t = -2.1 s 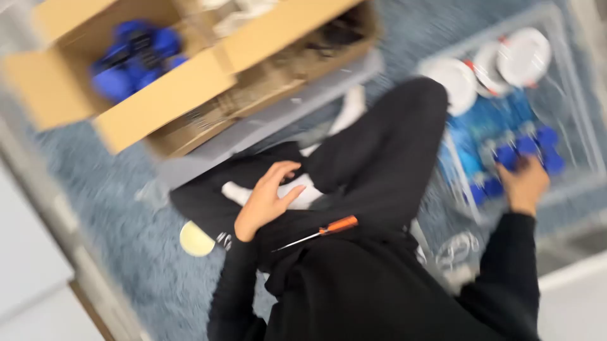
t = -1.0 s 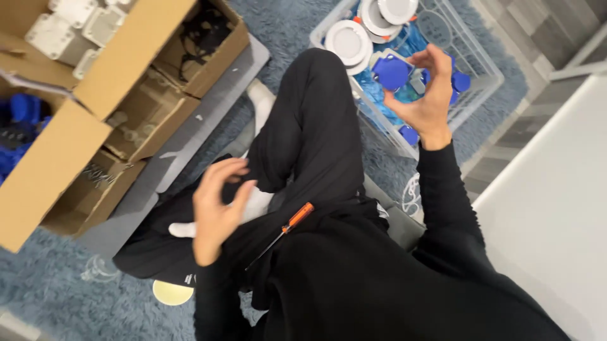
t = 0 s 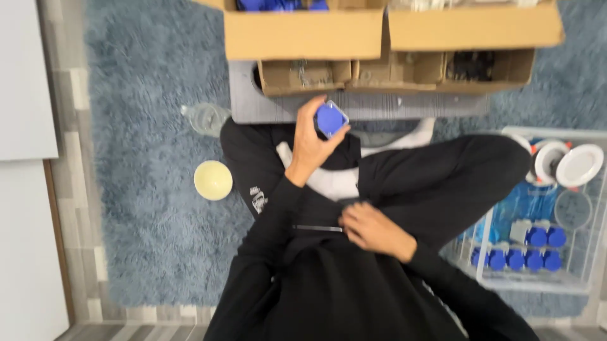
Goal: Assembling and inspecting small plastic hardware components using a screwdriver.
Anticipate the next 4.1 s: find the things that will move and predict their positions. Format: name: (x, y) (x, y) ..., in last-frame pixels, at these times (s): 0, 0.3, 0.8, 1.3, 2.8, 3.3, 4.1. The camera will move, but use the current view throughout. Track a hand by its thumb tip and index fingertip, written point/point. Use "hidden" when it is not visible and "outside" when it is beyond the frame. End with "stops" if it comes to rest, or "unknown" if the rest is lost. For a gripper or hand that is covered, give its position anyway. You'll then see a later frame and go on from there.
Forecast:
orange-handled screwdriver: (337, 229) (335, 233) (377, 181) (383, 178) (397, 77) (415, 85) (436, 80)
left hand: (349, 126)/(323, 97) (348, 127)/(328, 97) (354, 129)/(325, 95) (341, 156)/(340, 150) (314, 81)/(305, 60) (325, 84)/(322, 67) (316, 73)/(319, 65)
right hand: (345, 233)/(348, 228) (339, 238)/(331, 227) (385, 188)/(374, 175) (390, 198)/(379, 174) (419, 77)/(441, 66) (451, 83)/(473, 69) (482, 78)/(504, 67)

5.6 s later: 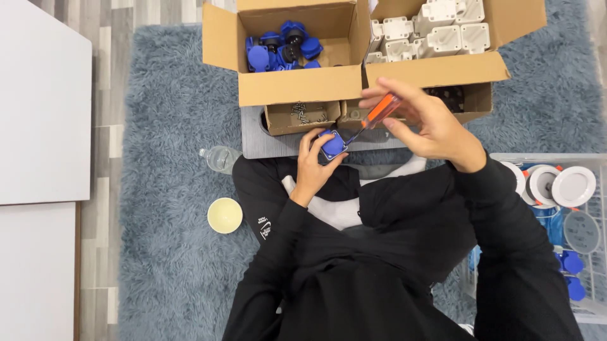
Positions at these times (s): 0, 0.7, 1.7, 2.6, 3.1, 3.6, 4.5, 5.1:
orange-handled screwdriver: (368, 121) (367, 126) (369, 121) (367, 117) (360, 130) (405, 171) (374, 257) (374, 257)
assembled blue-capped white socket: (332, 145) (333, 145) (333, 141) (333, 139) (332, 138) (333, 141) (373, 168) (546, 217)
left hand: (346, 154)/(333, 135) (345, 155)/(334, 134) (346, 151)/(330, 131) (346, 148)/(332, 127) (344, 145)/(331, 124) (350, 140)/(335, 122) (380, 182)/(368, 147) (405, 192)/(412, 170)
right hand: (385, 118)/(379, 77) (376, 119)/(358, 81) (357, 125)/(358, 91) (341, 112)/(359, 83) (357, 128)/(351, 82) (430, 158)/(460, 132) (389, 212)/(404, 178) (518, 219)/(551, 200)

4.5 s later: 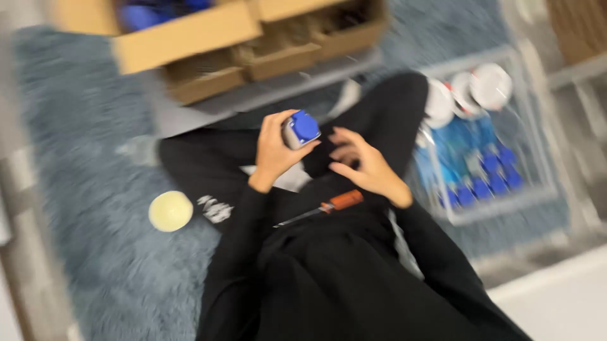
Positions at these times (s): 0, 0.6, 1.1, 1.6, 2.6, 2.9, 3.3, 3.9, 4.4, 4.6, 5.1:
assembled blue-capped white socket: (301, 129) (468, 124) (475, 141) (468, 146) (469, 171) stops
blue socket cover with black core: hidden hidden hidden hidden outside (189, 16) (254, 114) (279, 118) (279, 114) (276, 111) (278, 108)
black rubber gasket: hidden hidden hidden hidden hidden hidden hidden hidden (336, 48) (319, 71) (282, 107)
left hand: (317, 144)/(294, 113) (342, 145)/(340, 121) (199, 21)/(188, 6) unknown
right hand: (332, 168)/(336, 131) (446, 138)/(466, 110) (464, 149)/(478, 132) (459, 154)/(474, 136) (438, 79)/(449, 62) (362, 41)/(357, 35) (328, 50)/(342, 58) (341, 57)/(337, 53) (350, 52)/(346, 38) (334, 72)/(331, 64) (294, 108)/(288, 93)

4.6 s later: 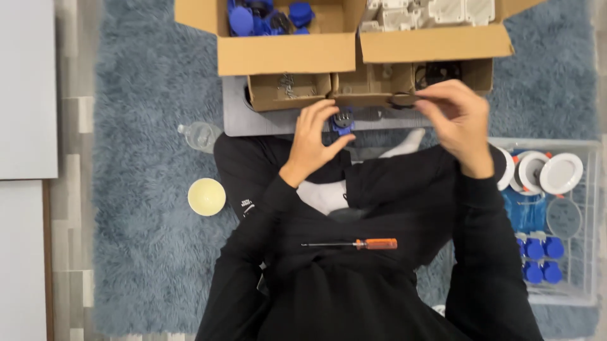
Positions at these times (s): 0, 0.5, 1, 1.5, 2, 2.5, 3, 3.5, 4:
black rubber gasket: (403, 99) (352, 123) (350, 122) (348, 119) stops
left hand: (354, 137)/(337, 109) (338, 127)/(342, 119) (341, 125)/(343, 119) (337, 122)/(342, 119) (337, 126)/(340, 125) (336, 126)/(339, 126) (338, 127)/(338, 127) (338, 129)/(340, 130) (351, 142)/(332, 118)
right hand: (418, 105)/(418, 96) (362, 126)/(362, 110) (363, 123)/(362, 115) (358, 118)/(355, 118) (358, 118)/(354, 119) (357, 121)/(354, 121) (357, 121)/(353, 120) (360, 126)/(357, 126) (358, 128)/(356, 128)

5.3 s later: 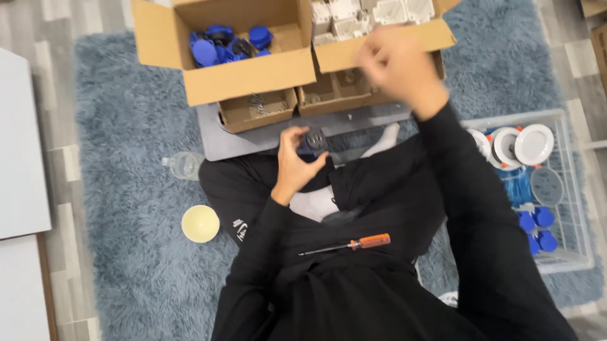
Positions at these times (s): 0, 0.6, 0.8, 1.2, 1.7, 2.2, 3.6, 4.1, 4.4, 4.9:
blue socket cover with black core: (314, 141) (289, 162) (286, 158) (284, 156) (320, 179) (319, 178) (287, 184) (276, 180) (285, 178) (290, 182)
white plastic socket housing: (419, 9) (373, 8) (378, 42) (335, 160) (322, 183) (322, 179) (294, 174) (286, 173) (293, 169) (295, 172)
small white cable gland: hidden hidden hidden hidden hidden hidden hidden (335, 100) (312, 171) (312, 174)
left hand: (323, 156)/(302, 130) (300, 176)/(278, 150) (302, 173)/(276, 144) (300, 174)/(280, 139) (328, 199)/(317, 165) (327, 196)/(318, 166) (292, 178)/(286, 165) (272, 171)/(280, 160) (282, 166)/(289, 161) (288, 169)/(291, 162)
right hand: (361, 59)/(364, 60) (378, 10)/(384, 6) (397, 43)/(392, 40) (335, 174)/(337, 137) (322, 202)/(322, 158) (323, 196)/(320, 159) (298, 97)/(313, 70) (335, 111)/(328, 97) (317, 178)/(313, 167) (316, 178)/(313, 176)

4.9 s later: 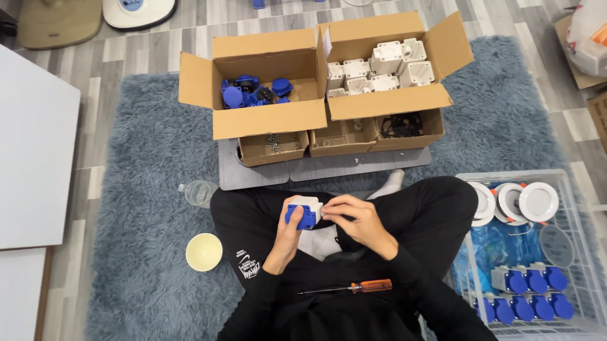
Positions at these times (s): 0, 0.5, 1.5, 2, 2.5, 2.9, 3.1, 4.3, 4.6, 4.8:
orange-handled screwdriver: (350, 288) (350, 288) (354, 287) (369, 246) (332, 141) (298, 141) (310, 140) (387, 177) (384, 176) (385, 166)
blue socket cover with black core: (301, 217) (322, 222) (306, 178) (317, 169) (322, 165) (321, 162) (321, 162) (323, 157) stops
white plastic socket housing: (306, 207) (320, 207) (309, 178) (317, 172) (319, 168) (317, 169) (318, 167) (322, 161) stops
small white cable gland: (322, 210) (338, 207) (322, 170) hidden hidden hidden hidden hidden hidden hidden
left hand: (300, 204)/(304, 198) (337, 222)/(317, 199) (326, 192)/(305, 164) (331, 179)/(314, 158) (335, 176)/(314, 154) (335, 179)/(309, 155) (324, 180)/(300, 158) (297, 173)/(295, 169) (297, 173)/(296, 170) (305, 174)/(301, 169)
right hand: (326, 215)/(323, 212) (336, 208)/(335, 209) (370, 294)/(363, 283) (396, 255)/(392, 238) (381, 151)/(399, 138) (322, 141)/(329, 127) (335, 140)/(346, 126) (417, 171)/(431, 160) (411, 172)/(430, 159) (411, 159)/(433, 139)

